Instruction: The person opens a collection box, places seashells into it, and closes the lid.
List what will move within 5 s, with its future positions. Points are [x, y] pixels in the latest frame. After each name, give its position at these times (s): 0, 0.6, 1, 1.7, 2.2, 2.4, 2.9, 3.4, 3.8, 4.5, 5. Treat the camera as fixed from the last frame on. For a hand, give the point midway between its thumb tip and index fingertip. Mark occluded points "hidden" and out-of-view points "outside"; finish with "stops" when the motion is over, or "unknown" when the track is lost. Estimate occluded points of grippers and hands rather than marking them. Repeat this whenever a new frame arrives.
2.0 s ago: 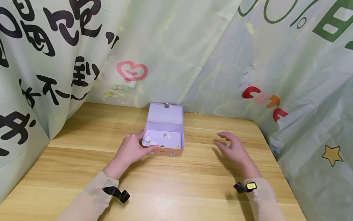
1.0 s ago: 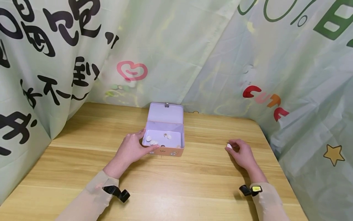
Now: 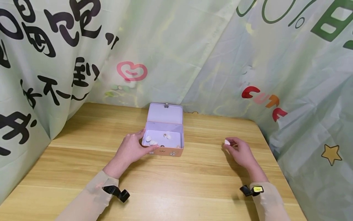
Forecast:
small white seashell: [227, 142] [219, 138] [213, 135] [195, 128] [181, 127] [175, 128] [167, 131] [159, 138] stops
left hand: [154, 138] [154, 138] [154, 138] [154, 138] [154, 137] [154, 137] [154, 137] [154, 138] [154, 138] [147, 119] [151, 113]
right hand: [229, 142] [221, 138] [214, 135] [196, 130] [181, 129] [176, 130] [168, 133] [167, 135] [176, 130] [189, 120] [185, 118]

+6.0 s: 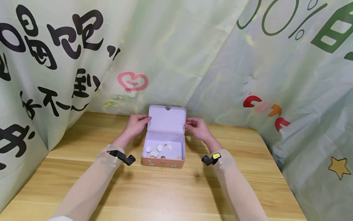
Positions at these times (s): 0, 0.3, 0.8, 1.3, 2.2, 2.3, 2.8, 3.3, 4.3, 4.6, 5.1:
pink tin box with hinged lid: [165, 139] [165, 139] [165, 140] [165, 141] [165, 144] [165, 144] [165, 145] stops
left hand: [153, 117] [153, 117] [153, 118] [154, 120] [154, 125] [154, 125] [152, 127] [152, 130] [154, 142] [153, 147] [152, 151]
right hand: [187, 123] [188, 123] [189, 124] [189, 126] [190, 133] [190, 134] [182, 140] [169, 142] [166, 159] [165, 165] [166, 169]

